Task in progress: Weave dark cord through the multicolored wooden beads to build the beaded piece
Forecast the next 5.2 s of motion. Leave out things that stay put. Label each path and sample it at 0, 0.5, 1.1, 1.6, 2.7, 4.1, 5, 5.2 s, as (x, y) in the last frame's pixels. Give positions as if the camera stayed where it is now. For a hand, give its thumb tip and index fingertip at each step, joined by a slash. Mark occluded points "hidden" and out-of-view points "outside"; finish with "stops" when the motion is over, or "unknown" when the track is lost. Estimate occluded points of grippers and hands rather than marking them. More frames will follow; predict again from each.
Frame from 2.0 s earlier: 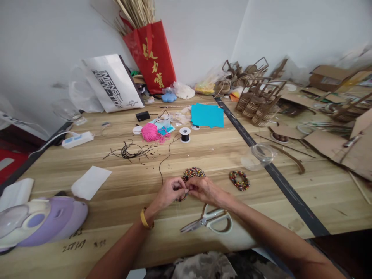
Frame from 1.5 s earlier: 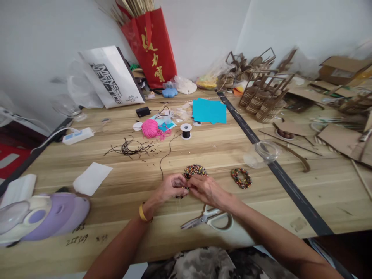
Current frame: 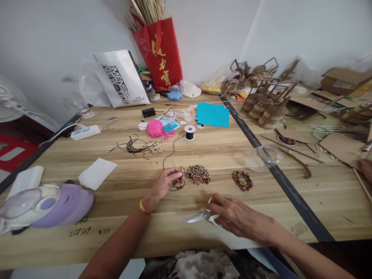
white-handled scissors: (210, 215) (197, 180) (187, 174) (183, 170) (181, 158) (196, 176) (192, 171) (188, 167)
small multicolored beaded piece: (178, 181) (172, 175) (172, 176) (170, 173) (164, 168) (172, 178) (170, 175) (167, 172)
left hand: (183, 174)/(181, 177) (174, 166)/(173, 166) (175, 167)/(174, 166) (171, 165)/(170, 164) (164, 159)/(164, 159) (178, 172)/(177, 171) (175, 168)/(174, 168) (170, 165)/(169, 165)
right hand: (220, 217)/(207, 213) (196, 195)/(192, 171) (186, 187)/(183, 168) (183, 179)/(178, 165) (179, 166)/(175, 156) (198, 185)/(188, 176) (191, 177)/(182, 170) (186, 173)/(178, 167)

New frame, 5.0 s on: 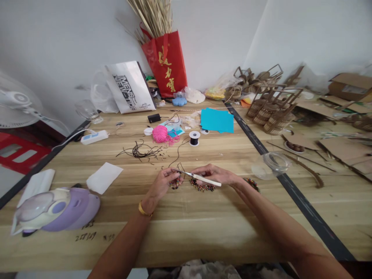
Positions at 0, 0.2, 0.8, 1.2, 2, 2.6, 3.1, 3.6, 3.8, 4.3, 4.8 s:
white-handled scissors: (198, 177) (193, 174) (180, 165) (186, 166) (195, 224) (206, 186) (198, 182) (195, 181) (191, 178) (184, 166) (182, 169)
small multicolored beaded piece: (176, 181) (173, 178) (163, 171) (156, 166) (181, 178) (181, 183) (181, 183) (179, 181) (177, 179) (170, 172) (173, 175)
left hand: (181, 175)/(179, 175) (176, 171)/(175, 171) (164, 163)/(163, 163) (153, 158)/(152, 161) (181, 174)/(180, 173) (184, 178)/(183, 175) (186, 179)/(184, 177) (183, 177)/(183, 176) (179, 174)/(179, 171) (169, 165)/(167, 164) (172, 166)/(171, 165)
right hand: (197, 184)/(188, 177) (192, 180)/(184, 173) (177, 169)/(172, 166) (185, 171)/(181, 168) (200, 230)/(192, 221) (204, 198)/(199, 176) (200, 190)/(192, 176) (198, 189)/(190, 176) (193, 184)/(186, 173) (182, 174)/(179, 160) (181, 178)/(178, 165)

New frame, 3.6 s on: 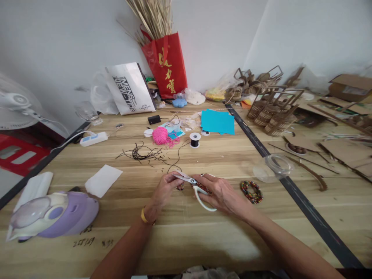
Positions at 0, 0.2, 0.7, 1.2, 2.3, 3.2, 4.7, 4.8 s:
white-handled scissors: (196, 184) (193, 181) (185, 169) (183, 172) (176, 163) (185, 216) (185, 223) (185, 223)
small multicolored beaded piece: (180, 184) (177, 182) (170, 174) (174, 178) (168, 173) (191, 182) (203, 189) (203, 188)
left hand: (184, 180)/(183, 179) (180, 177)/(179, 174) (170, 168)/(167, 167) (173, 169)/(171, 168) (166, 167)/(165, 166) (193, 178)/(192, 176) (201, 186)/(201, 190) (200, 185)/(200, 191)
right hand: (199, 193)/(191, 179) (194, 188)/(187, 176) (183, 177)/(180, 163) (182, 181)/(178, 168) (174, 168)/(173, 165) (192, 222)/(187, 216) (212, 188)/(209, 186) (209, 192)/(208, 190)

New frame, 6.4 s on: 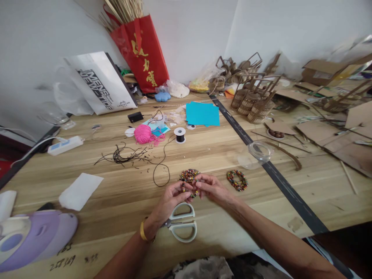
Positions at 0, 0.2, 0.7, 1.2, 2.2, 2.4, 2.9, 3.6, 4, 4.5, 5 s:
white-handled scissors: (174, 222) (174, 222) (174, 222) (174, 222) (174, 222) (174, 222) (173, 223) (198, 207) (195, 193) (191, 193) (192, 194)
small multicolored beaded piece: (189, 189) (189, 188) (186, 187) (187, 189) (189, 189) (189, 190) (168, 177) (155, 172) (166, 179) (174, 182) (174, 183)
left hand: (191, 193)/(192, 191) (192, 197)/(192, 189) (190, 193)/(187, 192) (191, 196)/(190, 189) (193, 195)/(191, 194) (194, 198)/(191, 195) (172, 180)/(169, 178) (151, 170)/(152, 166) (166, 178)/(167, 174) (173, 184)/(177, 176) (174, 185)/(178, 178)
right hand: (197, 185)/(195, 185) (198, 184)/(196, 183) (197, 189)/(194, 182) (194, 194)/(194, 193) (196, 193)/(196, 196) (195, 194)/(196, 198) (181, 232)/(178, 222) (204, 222)/(184, 201) (194, 212)/(186, 183) (189, 212)/(184, 184) (191, 206)/(184, 184)

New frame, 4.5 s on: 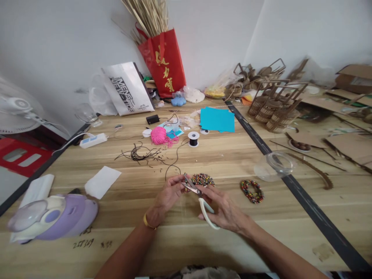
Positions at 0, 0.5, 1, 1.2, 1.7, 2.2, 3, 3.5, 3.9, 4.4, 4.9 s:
white-handled scissors: (202, 197) (203, 198) (203, 199) (203, 199) (204, 200) (205, 202) (203, 200) (204, 202) (199, 211) (189, 234) (188, 233)
small multicolored beaded piece: (187, 183) (187, 184) (186, 185) (186, 184) (187, 184) (187, 185) (186, 186) (186, 186) (180, 180) (172, 174) (179, 176)
left hand: (185, 185)/(189, 178) (187, 187)/(190, 180) (187, 186)/(190, 180) (187, 187)/(189, 180) (188, 188)/(189, 180) (187, 189)/(189, 181) (187, 190)/(191, 182) (186, 190)/(190, 182) (180, 183)/(184, 175) (170, 171)/(172, 165) (181, 179)/(181, 175)
right hand: (199, 215)/(196, 187) (201, 210)/(196, 187) (201, 211)/(195, 188) (201, 211)/(195, 190) (201, 212)/(194, 191) (202, 213)/(193, 191) (202, 211)/(195, 190) (202, 212)/(195, 192) (201, 221)/(192, 201) (195, 239)/(184, 229) (195, 240)/(182, 229)

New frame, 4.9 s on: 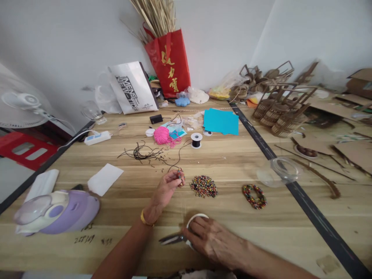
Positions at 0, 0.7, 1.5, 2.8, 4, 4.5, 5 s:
small multicolored beaded piece: (181, 177) (190, 185) (196, 196) (199, 200) (202, 204) (202, 202) (203, 201)
left hand: (182, 180)/(183, 176) (191, 190)/(192, 181) (201, 204)/(202, 195) (205, 206)/(206, 203) (205, 206)/(201, 206) (203, 201)/(202, 204) (201, 199)/(201, 202)
right hand: (195, 242)/(182, 230) (195, 241)/(182, 229) (205, 207)/(202, 201) (209, 203)/(209, 208) (209, 205)/(206, 208) (209, 204)/(207, 208) (210, 202)/(208, 205)

